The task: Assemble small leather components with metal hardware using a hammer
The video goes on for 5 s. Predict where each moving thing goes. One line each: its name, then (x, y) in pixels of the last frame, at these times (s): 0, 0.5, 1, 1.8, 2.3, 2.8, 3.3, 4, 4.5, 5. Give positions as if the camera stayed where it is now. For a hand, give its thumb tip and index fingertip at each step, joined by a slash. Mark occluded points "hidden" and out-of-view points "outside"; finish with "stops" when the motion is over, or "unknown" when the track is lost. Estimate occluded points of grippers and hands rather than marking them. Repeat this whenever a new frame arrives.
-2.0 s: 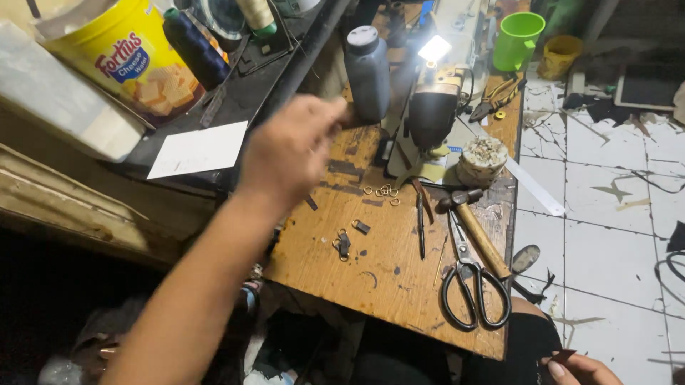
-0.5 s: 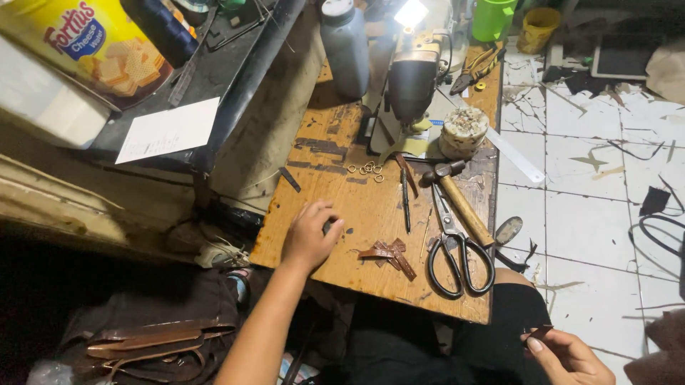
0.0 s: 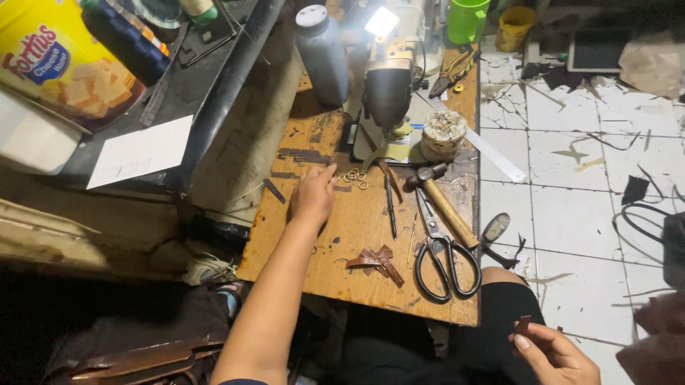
short brown leather strip: (521, 326) (507, 322) (422, 304) (418, 320) (419, 327) (413, 334) stops
small brass ring: (335, 176) (349, 206) (394, 292) (417, 322) (422, 333) (420, 340) (433, 346) (435, 348) (423, 335) (416, 339)
left hand: (332, 181)/(335, 169) (342, 207)/(346, 210) (384, 290)/(384, 288) (408, 323)/(408, 319) (416, 336)/(415, 332) (402, 334)/(393, 324) (408, 333)/(402, 317) (413, 331)/(413, 324) (406, 331)/(408, 327) (399, 331)/(403, 327)
right hand: (517, 338)/(522, 329) (511, 333)/(507, 329) (432, 319)/(433, 307) (431, 330)/(427, 327) (430, 335)/(425, 330) (427, 347)/(429, 324) (421, 352)/(425, 334) (429, 347)/(423, 327) (424, 353)/(420, 327) (429, 350)/(429, 348)

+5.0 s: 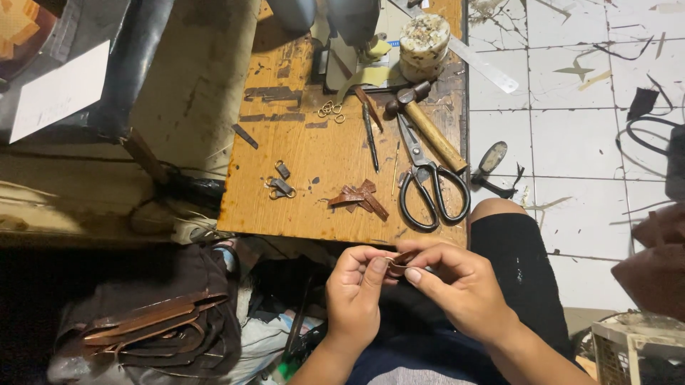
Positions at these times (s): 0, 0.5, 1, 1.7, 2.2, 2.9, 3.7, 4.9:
short brown leather strip: (399, 263) (404, 265) (401, 268) (403, 271) (404, 273) (407, 279) (403, 285) (379, 272)
small brass ring: (390, 262) (392, 267) (387, 267) (386, 273) (389, 276) (395, 277) hidden hidden
left hand: (380, 260)/(386, 256) (400, 278)/(393, 259) (393, 276)/(385, 266) (397, 280)/(387, 271) (400, 282)/(389, 274) (399, 286)/(391, 277) (397, 286)/(398, 277) (368, 278)/(368, 273)
right hand: (412, 275)/(411, 273) (412, 275)/(415, 275) (410, 284)/(421, 276) (413, 280)/(420, 280) (416, 280)/(423, 281) (413, 290)/(409, 259) (406, 295)/(397, 275) (416, 212)/(428, 201)

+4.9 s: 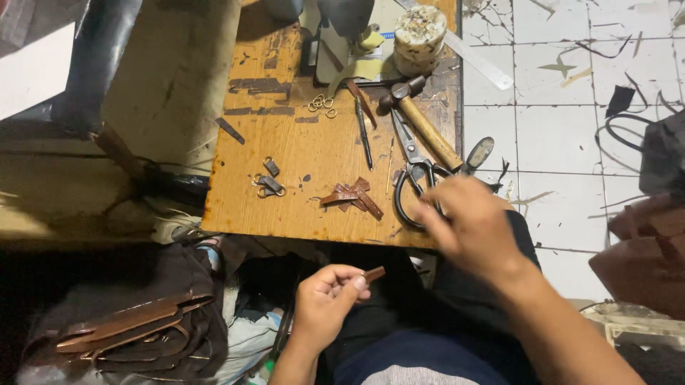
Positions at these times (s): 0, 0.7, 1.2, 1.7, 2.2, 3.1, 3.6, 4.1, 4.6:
wooden-handled hammer: (424, 125) (420, 115) (402, 250) (366, 247) (366, 247) (373, 242) (451, 166) (442, 174) (453, 183)
short brown leather strip: (374, 275) (351, 239) (363, 241) (362, 242) (359, 244) (360, 241) (357, 251) (356, 255) (377, 275)
left hand: (362, 281)/(362, 275) (346, 249)/(351, 253) (359, 249)/(364, 256) (360, 247)/(363, 255) (358, 246)/(360, 255) (358, 247)/(361, 255) (351, 265)/(351, 262) (348, 268)/(347, 265) (367, 281)/(368, 273)
right hand: (413, 215)/(425, 203) (436, 137)/(445, 125) (426, 274)/(427, 242) (395, 268)/(385, 243) (393, 268)/(382, 243) (395, 265)/(386, 236) (466, 196)/(471, 170) (449, 206)/(461, 172) (391, 278)/(380, 265)

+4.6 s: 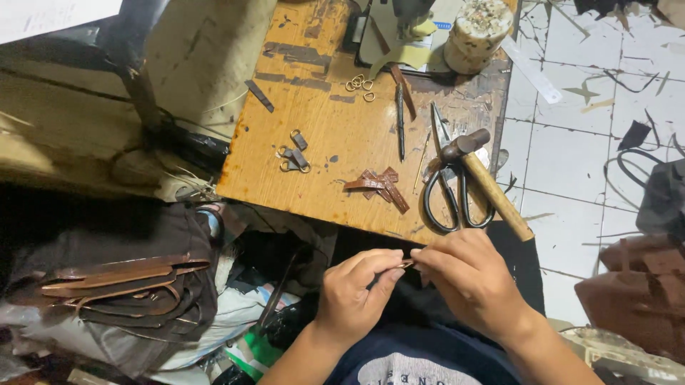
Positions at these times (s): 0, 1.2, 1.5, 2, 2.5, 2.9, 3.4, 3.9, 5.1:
short brown leather strip: (407, 263) (410, 283) (412, 288) (310, 131) (303, 121) stops
small brass ring: hidden (408, 278) (375, 230) (331, 165) (297, 115) stops
short brown leather strip: hidden hidden hidden (397, 199) (397, 199) (397, 199) (397, 199) (394, 187) (451, 234)
grey leather tabs with rings: (294, 154) (294, 154) (294, 154) (294, 154) (294, 154) (279, 149) (273, 155) stops
left hand: (398, 268)/(399, 260) (402, 273)/(410, 274) (406, 286)/(415, 280) (302, 132)/(304, 129) (291, 126)/(289, 113) (288, 144)/(289, 139) (371, 195)/(370, 175) (384, 196)/(380, 177) (368, 107)/(365, 96)
right hand: (423, 268)/(414, 253) (420, 288)/(413, 290) (416, 291)/(414, 295) (414, 281)/(430, 299) (414, 280)/(430, 298) (410, 281)/(425, 298) (410, 261)/(413, 254) (401, 202)/(399, 190) (466, 250)/(460, 240)

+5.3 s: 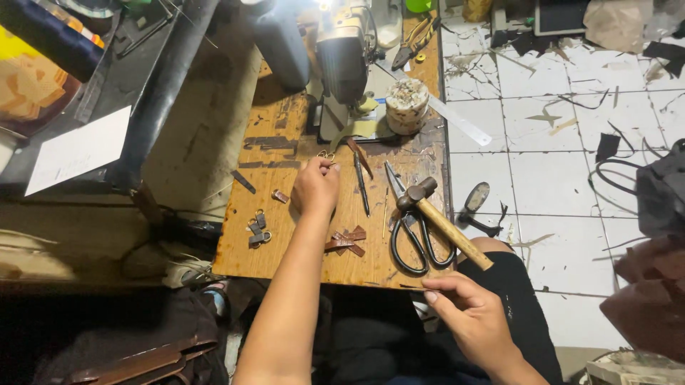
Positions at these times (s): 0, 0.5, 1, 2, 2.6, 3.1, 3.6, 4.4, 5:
short brown leather strip: (414, 287) (407, 290) (401, 285) (403, 299) (394, 295) (389, 294) (388, 294) (405, 309) (406, 315)
small brass ring: (330, 165) (318, 187) (368, 271) (399, 298) (403, 296) (394, 298) (394, 299) (393, 308) (392, 315)
left hand: (336, 165)/(333, 168) (322, 191)/(317, 195) (368, 275)/(364, 263) (400, 306)/(394, 303) (404, 306)/(400, 303) (393, 303)/(390, 302) (390, 304)/(388, 301) (390, 311)/(389, 311) (404, 327)/(398, 309)
right hand: (429, 296)/(423, 284) (424, 296)/(418, 285) (414, 295)/(408, 281) (409, 307)/(404, 302) (411, 311)/(409, 295) (408, 312)/(405, 300) (406, 314)/(404, 304) (414, 320)/(415, 320) (415, 324)/(420, 324)

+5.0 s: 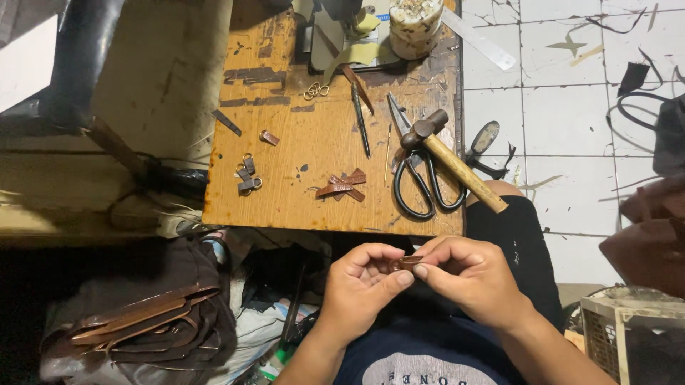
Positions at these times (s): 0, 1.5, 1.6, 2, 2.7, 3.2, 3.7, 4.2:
short brown leather strip: (409, 262) (408, 265) (408, 265) (408, 267) (408, 271) (407, 275) (406, 274) (400, 282)
small brass ring: (394, 263) (392, 268) (392, 268) (393, 269) (393, 271) (393, 272) (392, 273) (392, 281)
left hand: (407, 275)/(401, 256) (404, 277)/(393, 265) (405, 277)/(394, 266) (405, 279)/(395, 266) (397, 279)/(394, 264) (393, 275)/(400, 265) (390, 276)/(393, 274) (389, 282)/(391, 284)
right hand: (418, 271)/(423, 272) (417, 275)/(414, 264) (417, 274)/(414, 266) (418, 275)/(417, 270) (416, 288)/(408, 265) (414, 287)/(411, 280) (409, 284)/(402, 275) (404, 288)/(402, 285)

